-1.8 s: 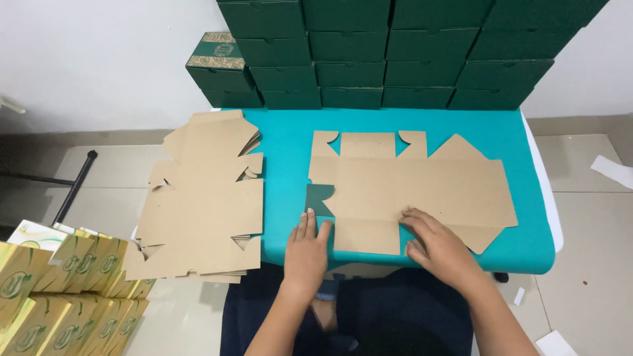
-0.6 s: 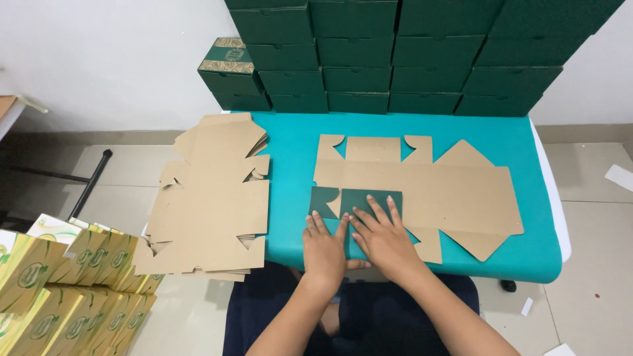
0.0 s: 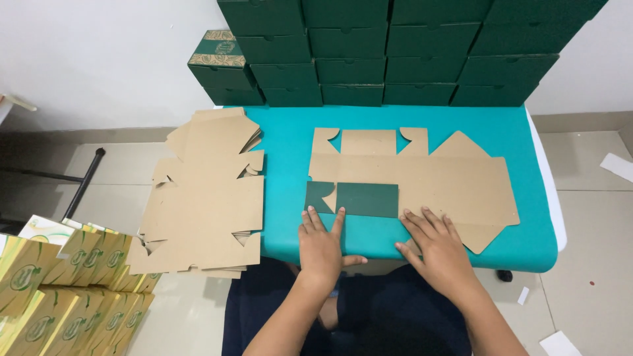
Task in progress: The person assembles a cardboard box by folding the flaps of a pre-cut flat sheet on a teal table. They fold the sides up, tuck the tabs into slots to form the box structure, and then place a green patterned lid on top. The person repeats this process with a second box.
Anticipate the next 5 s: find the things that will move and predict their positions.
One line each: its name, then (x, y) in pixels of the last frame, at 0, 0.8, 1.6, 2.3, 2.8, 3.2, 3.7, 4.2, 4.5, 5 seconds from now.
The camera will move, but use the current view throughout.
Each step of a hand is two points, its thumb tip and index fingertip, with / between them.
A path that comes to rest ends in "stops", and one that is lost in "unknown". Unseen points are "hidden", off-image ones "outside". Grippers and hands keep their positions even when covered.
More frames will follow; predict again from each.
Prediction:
green and brown foldable cardboard box: (409, 190) (410, 186) (408, 186) (397, 184) (374, 180) (373, 183) (371, 179) (367, 178) (365, 177) (401, 195)
left hand: (367, 262)/(341, 207) (385, 250)/(347, 209) (421, 272)/(404, 218) (413, 269)/(388, 217) (423, 277)/(399, 214) (419, 276)/(399, 218) (454, 273)/(432, 227) (458, 289)/(452, 226) (457, 286)/(458, 227) (456, 285)/(454, 289)
right hand: (398, 247)/(400, 215) (427, 220)/(434, 197) (420, 229)/(416, 217) (456, 237)/(449, 231) (426, 216)/(438, 198) (415, 239)/(415, 220) (445, 239)/(462, 210) (451, 208)/(454, 183) (448, 163)/(454, 140) (487, 213)/(484, 213)

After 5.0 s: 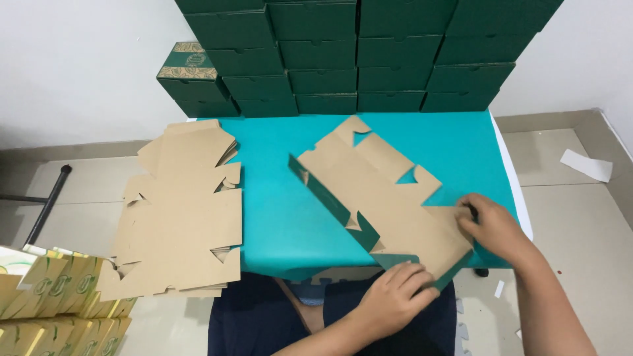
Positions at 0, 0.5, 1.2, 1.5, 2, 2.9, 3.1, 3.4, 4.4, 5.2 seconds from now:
green and brown foldable cardboard box: (378, 201) (405, 197) (376, 196) (379, 196) (374, 197) (370, 193) (368, 193) stops
left hand: (433, 289)/(431, 292) (300, 227)/(297, 221) (308, 236)/(296, 222) (321, 238)/(304, 223) (326, 241)/(304, 216) (333, 245)/(331, 215) (336, 238)/(330, 214) (332, 238)/(329, 215) (355, 249)/(361, 229) (368, 238)/(367, 214)
right hand: (460, 214)/(457, 214) (390, 269)/(382, 258) (317, 218)/(316, 204) (324, 227)/(319, 218) (360, 264)/(352, 224) (345, 209)/(349, 181) (357, 242)/(359, 212) (410, 262)/(409, 224) (447, 241)/(430, 235) (397, 235)/(385, 220)

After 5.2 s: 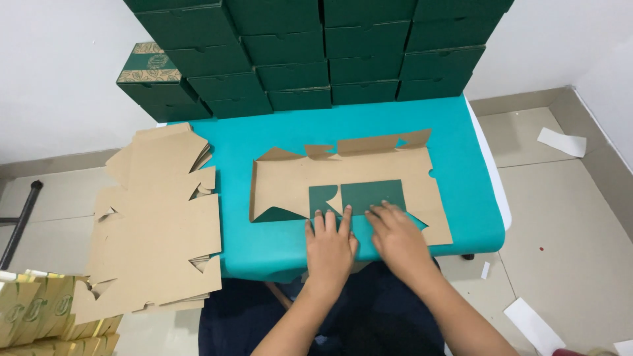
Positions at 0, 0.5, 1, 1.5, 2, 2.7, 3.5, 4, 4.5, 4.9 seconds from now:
left hand: (350, 234)/(347, 210) (351, 234)/(346, 210) (356, 234)/(338, 201) (362, 228)/(329, 195) (365, 207)/(364, 209) (366, 210)/(367, 208) (316, 220)/(313, 209) (356, 205)/(363, 202) (369, 202)/(379, 199) (358, 209)/(370, 204)
right hand: (378, 229)/(366, 215) (422, 229)/(409, 216) (447, 222)/(438, 207) (451, 204)/(449, 185) (444, 212)/(435, 209) (389, 205)/(388, 196) (381, 200)/(385, 193) (383, 207)/(386, 198) (386, 209)/(392, 199) (402, 203)/(402, 193)

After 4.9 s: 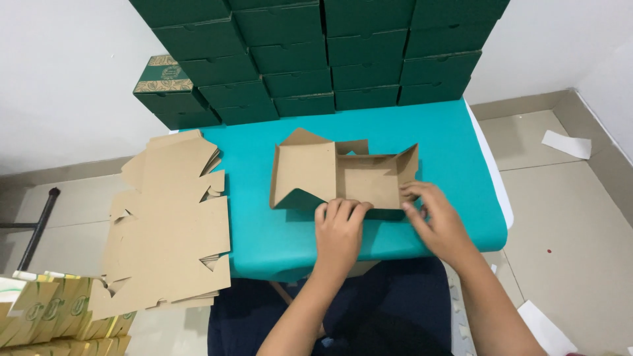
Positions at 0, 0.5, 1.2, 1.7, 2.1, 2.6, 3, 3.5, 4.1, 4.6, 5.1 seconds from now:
green and brown foldable cardboard box: (346, 176) (326, 178) (325, 170) (355, 173) stops
left hand: (359, 209)/(370, 205) (301, 212)/(304, 203) (318, 235)/(315, 211) (329, 216)/(325, 211) (330, 219)/(326, 213) (330, 220)/(328, 213) (331, 224)/(326, 213) (296, 227)/(300, 228) (319, 221)/(320, 214) (333, 216)/(334, 206) (339, 217)/(334, 202)
right hand: (402, 203)/(402, 194) (385, 222)/(377, 209) (345, 211)/(341, 203) (370, 202)/(367, 197) (353, 209)/(350, 202) (364, 204)/(360, 196) (348, 213)/(346, 210) (349, 214)/(344, 201) (349, 214)/(343, 199) (350, 218)/(346, 209) (345, 218)/(338, 205)

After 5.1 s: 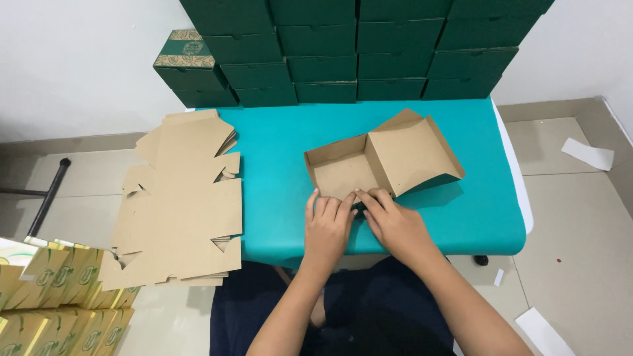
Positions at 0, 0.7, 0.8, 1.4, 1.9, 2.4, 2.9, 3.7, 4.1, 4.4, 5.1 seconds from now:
green and brown foldable cardboard box: (376, 164) (370, 174) (371, 171) (363, 141) (364, 159) stops
left hand: (357, 209)/(354, 193) (330, 171)/(328, 158) (333, 167)/(331, 150) (313, 131)/(321, 116) (329, 146)/(325, 121) (326, 148)/(323, 121) (319, 145)/(320, 120) stops
right hand: (365, 211)/(357, 197) (422, 154)/(411, 153) (411, 140)/(405, 143) (409, 115)/(389, 106) (400, 148)/(390, 111) (402, 151)/(389, 117) (397, 155)/(385, 121) (395, 155)/(384, 123) (394, 153)/(385, 123) (394, 153)/(385, 122) (396, 147)/(385, 123)

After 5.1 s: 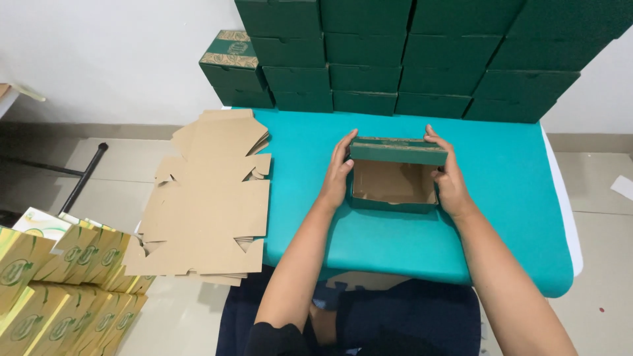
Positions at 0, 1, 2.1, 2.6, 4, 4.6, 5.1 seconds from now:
left hand: (354, 156)/(358, 128) (352, 153)/(357, 129) (352, 162)/(360, 134) (350, 167)/(358, 133) (431, 216)/(434, 191) (430, 213)/(432, 189) (436, 211)/(433, 182)

